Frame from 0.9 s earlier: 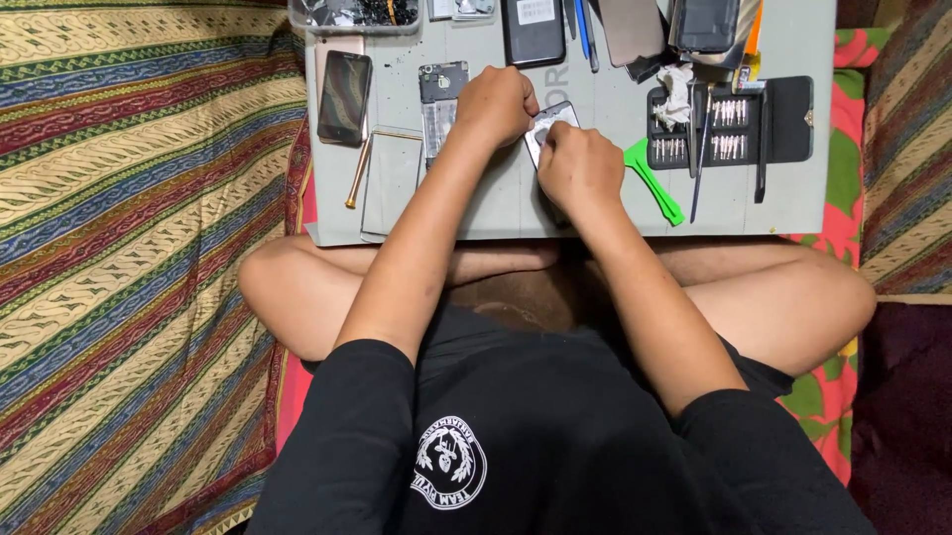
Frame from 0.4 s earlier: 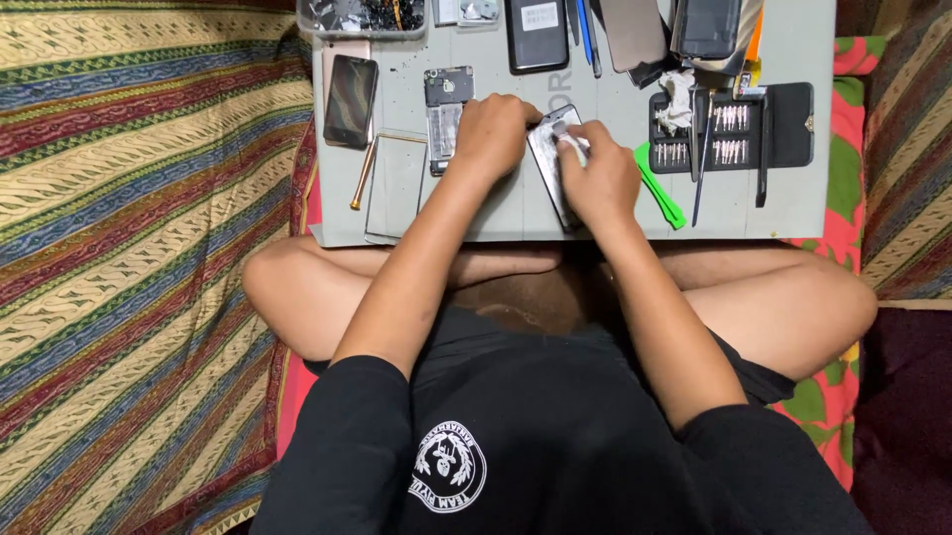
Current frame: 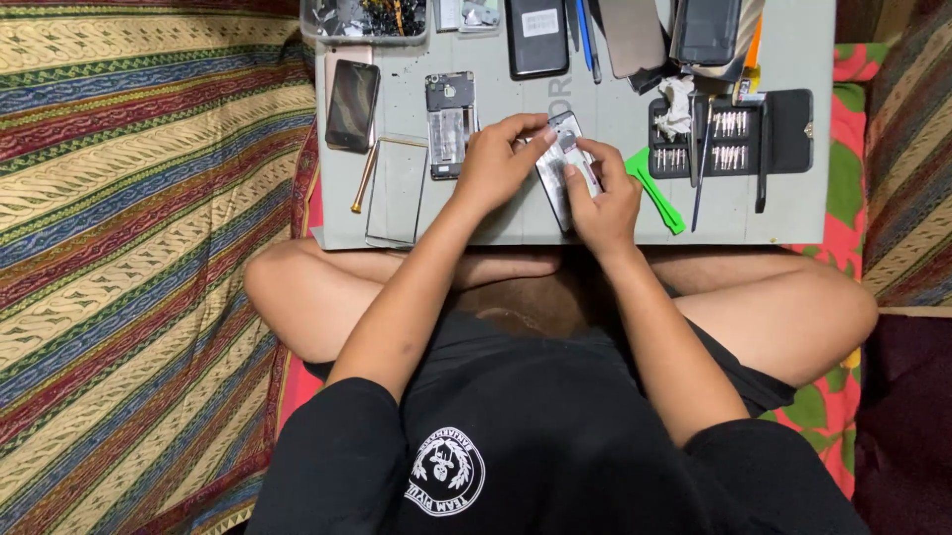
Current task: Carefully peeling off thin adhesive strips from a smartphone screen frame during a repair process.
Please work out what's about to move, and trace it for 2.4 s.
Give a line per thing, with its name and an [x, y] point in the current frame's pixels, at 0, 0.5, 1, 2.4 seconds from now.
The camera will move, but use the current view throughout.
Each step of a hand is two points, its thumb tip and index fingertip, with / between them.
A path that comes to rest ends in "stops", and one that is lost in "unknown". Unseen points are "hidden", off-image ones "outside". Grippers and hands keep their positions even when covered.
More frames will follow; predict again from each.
small white tissue wad: [582, 165] [575, 166] [562, 171] [543, 162]
left hand: [547, 139]/[546, 124] [518, 110]/[531, 115] [524, 150]/[531, 128] [520, 150]/[524, 133]
right hand: [570, 167]/[575, 139] [571, 178]/[572, 156] [565, 184]/[566, 173] [556, 176]/[555, 174]

